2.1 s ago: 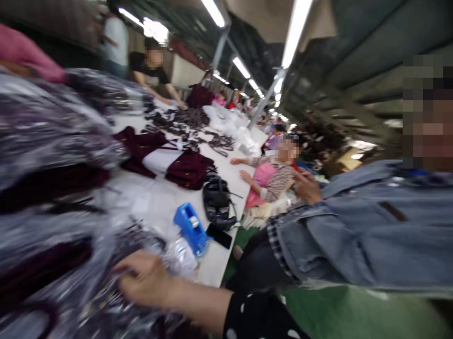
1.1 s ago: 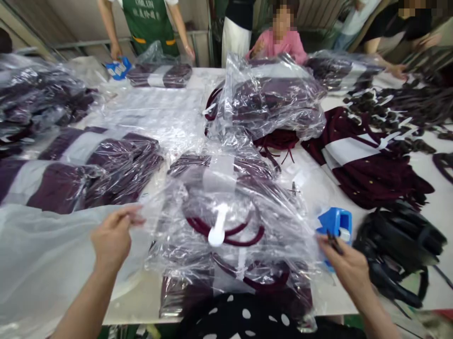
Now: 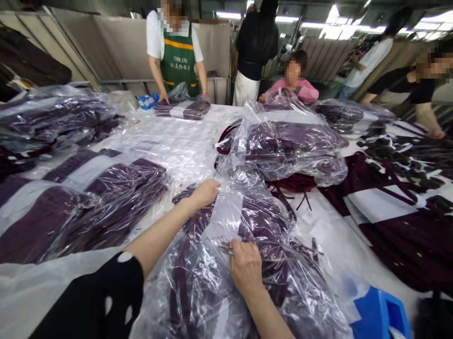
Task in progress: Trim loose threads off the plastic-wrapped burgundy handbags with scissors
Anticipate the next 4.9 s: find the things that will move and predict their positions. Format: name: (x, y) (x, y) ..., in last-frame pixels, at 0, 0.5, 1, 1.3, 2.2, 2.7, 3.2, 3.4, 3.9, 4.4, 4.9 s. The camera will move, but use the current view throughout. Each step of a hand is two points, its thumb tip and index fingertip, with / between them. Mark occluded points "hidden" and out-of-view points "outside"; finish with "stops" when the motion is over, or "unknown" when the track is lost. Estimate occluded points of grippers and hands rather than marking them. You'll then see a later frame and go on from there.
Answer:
plastic-wrapped burgundy handbag: (226, 250) (227, 234) (228, 231) (226, 260) (228, 256) stops
small dark thread scissors: (226, 248) (229, 249) (230, 243) hidden hidden hidden hidden hidden (231, 204) (227, 199) (228, 202)
left hand: (213, 190)/(219, 187) (226, 189)/(226, 191) (223, 201)/(224, 199) (220, 214)/(222, 213) (216, 210)/(216, 209) (217, 209)/(219, 210) (222, 201)/(225, 203) (220, 198)/(224, 199) (219, 199)/(222, 200) (217, 201)/(220, 202) (215, 206)/(216, 205)
right hand: (235, 250)/(229, 248) (238, 251)/(231, 245) (239, 251)/(232, 247) (242, 235)/(238, 233) (236, 206)/(240, 212) (230, 206)/(234, 210) (223, 205)/(226, 205) (221, 204)/(224, 204) (224, 207)/(223, 203) (219, 204)/(225, 200) (221, 208)/(227, 204)

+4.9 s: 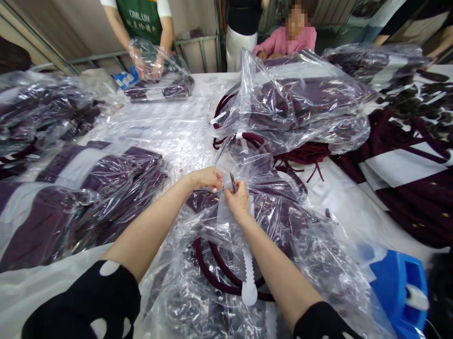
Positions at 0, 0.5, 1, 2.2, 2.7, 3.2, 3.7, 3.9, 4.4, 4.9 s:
small dark thread scissors: (234, 183) (229, 200) (228, 200) hidden (238, 180) (251, 188) (253, 194) (254, 187) (246, 172) (245, 167)
left hand: (220, 188)/(221, 188) (221, 188)/(223, 187) (219, 192)/(223, 190) (216, 192)/(223, 189) (215, 192)/(218, 187) (202, 168)/(207, 163) (230, 193)/(233, 192) (227, 191)/(233, 191) (229, 184)/(230, 186) (231, 189)/(235, 187)
right hand: (227, 190)/(233, 185) (232, 194)/(224, 205) (231, 195)/(223, 206) unknown

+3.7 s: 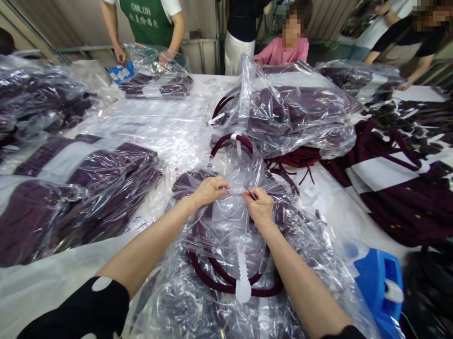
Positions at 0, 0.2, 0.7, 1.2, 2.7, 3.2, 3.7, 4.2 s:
small dark thread scissors: (250, 194) (251, 187) (243, 172) (243, 167) (259, 194) (259, 190) (251, 171) (245, 163)
left hand: (227, 193)/(229, 192) (224, 190)/(230, 190) (227, 183)/(228, 185) (228, 188)/(232, 186) (232, 187)/(234, 190) (230, 171)/(236, 172) (233, 179)/(228, 184) (230, 187)/(231, 184)
right hand: (245, 193)/(247, 198) (244, 186)/(246, 191) (238, 174)/(239, 175) (244, 172)/(235, 166) (253, 194)/(255, 197) (253, 189)/(254, 193) (246, 173)/(247, 175) (242, 166)/(240, 165)

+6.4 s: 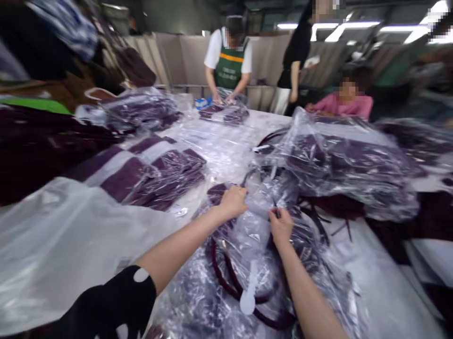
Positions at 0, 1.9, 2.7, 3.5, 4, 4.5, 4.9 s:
small dark thread scissors: (276, 211) hidden (286, 206) (271, 217) (265, 215) stops
left hand: (248, 207)/(251, 199) (257, 215)/(270, 204) (263, 210)/(263, 212) (262, 206)/(264, 210) stops
right hand: (267, 205)/(268, 205) (268, 199)/(272, 204) (280, 206)/(277, 212) (274, 214)/(273, 228) (268, 211)/(266, 223) stops

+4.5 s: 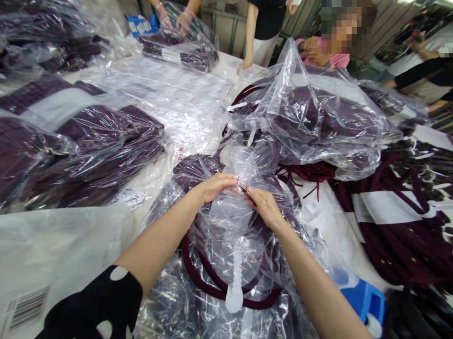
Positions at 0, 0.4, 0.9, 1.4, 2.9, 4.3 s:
plastic-wrapped burgundy handbag: (230, 235) (231, 234) (231, 235) (230, 236) (242, 192) (227, 216)
left hand: (242, 183)/(242, 187) (240, 182)/(242, 186) (240, 183)/(241, 187) (240, 183)/(241, 189) (236, 188)/(236, 192) (236, 196)/(236, 186)
right hand: (249, 188)/(247, 201) (248, 188)/(245, 200) (248, 187)/(246, 200) (248, 188)/(246, 201) (244, 190)/(240, 204) (244, 188)/(239, 187)

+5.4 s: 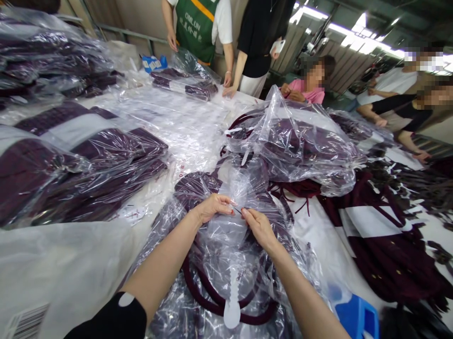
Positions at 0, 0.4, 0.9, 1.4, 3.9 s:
plastic-wrapped burgundy handbag: (228, 254) (228, 255) (228, 254) (229, 254) (232, 245)

